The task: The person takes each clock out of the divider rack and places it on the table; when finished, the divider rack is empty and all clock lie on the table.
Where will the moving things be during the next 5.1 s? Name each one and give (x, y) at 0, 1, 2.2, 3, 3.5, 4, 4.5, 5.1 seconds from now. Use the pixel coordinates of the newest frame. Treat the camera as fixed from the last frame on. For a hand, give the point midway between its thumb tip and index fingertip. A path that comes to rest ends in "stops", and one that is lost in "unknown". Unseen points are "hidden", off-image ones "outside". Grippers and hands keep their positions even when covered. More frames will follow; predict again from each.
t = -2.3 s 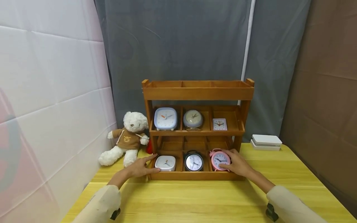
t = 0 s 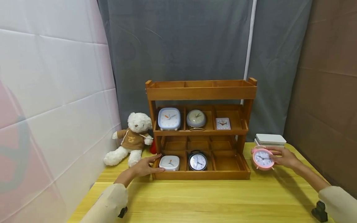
pink twin-bell alarm clock: (263, 159) (254, 162) (252, 153) stops
right hand: (259, 153) (249, 158) (246, 155) (234, 154) (212, 154) (199, 155) (192, 158) (192, 158)

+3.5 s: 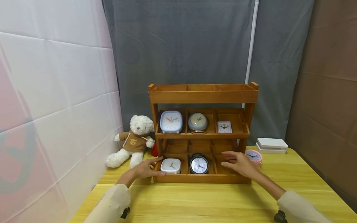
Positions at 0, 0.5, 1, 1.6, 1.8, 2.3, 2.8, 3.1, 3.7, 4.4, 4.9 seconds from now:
black twin-bell alarm clock: (199, 165) (199, 165) (199, 164) (198, 165) (197, 165) (200, 161) (209, 160) (220, 158) (240, 159) (268, 157) (278, 162)
right hand: (213, 158) (201, 158) (193, 161) (194, 161) (194, 161) (196, 156) (207, 153) (216, 152) (236, 153) (264, 153) (274, 156)

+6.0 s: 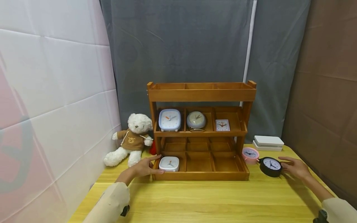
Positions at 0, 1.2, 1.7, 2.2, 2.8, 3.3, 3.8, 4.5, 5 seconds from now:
black twin-bell alarm clock: (271, 166) (270, 159) (268, 157) stops
right hand: (270, 161) (264, 159) (262, 156) (260, 155) (249, 154) (234, 155) (217, 155) (192, 154) (174, 156)

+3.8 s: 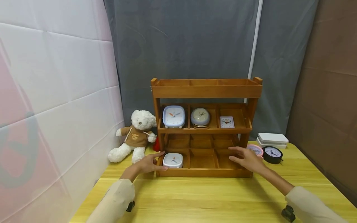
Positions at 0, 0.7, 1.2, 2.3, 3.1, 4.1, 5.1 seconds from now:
white rounded-square clock: (173, 160) (173, 160) (173, 160) (173, 160) (173, 160) (190, 154) (227, 153)
right hand: (221, 152) (196, 151) (178, 153) (165, 159) (165, 161) (182, 154) (218, 154)

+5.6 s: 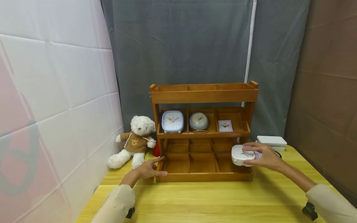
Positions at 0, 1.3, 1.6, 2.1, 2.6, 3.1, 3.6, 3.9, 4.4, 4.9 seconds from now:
white rounded-square clock: (243, 155) (264, 172) (264, 173) (263, 172) (260, 169) stops
right hand: (235, 156) (255, 172) (254, 173) (253, 173) (252, 170) (248, 160) (243, 140) (235, 126) (221, 122) (218, 124)

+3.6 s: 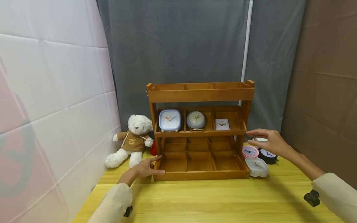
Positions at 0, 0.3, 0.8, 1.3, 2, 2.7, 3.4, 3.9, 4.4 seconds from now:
small lavender square clock: (222, 125) (222, 125) (222, 125) (222, 125) (225, 121) (246, 124) (270, 144) (277, 160) (276, 167)
right hand: (239, 138) (231, 125) (218, 120) (215, 122) (219, 119) (241, 121) (264, 141) (267, 157) (271, 163)

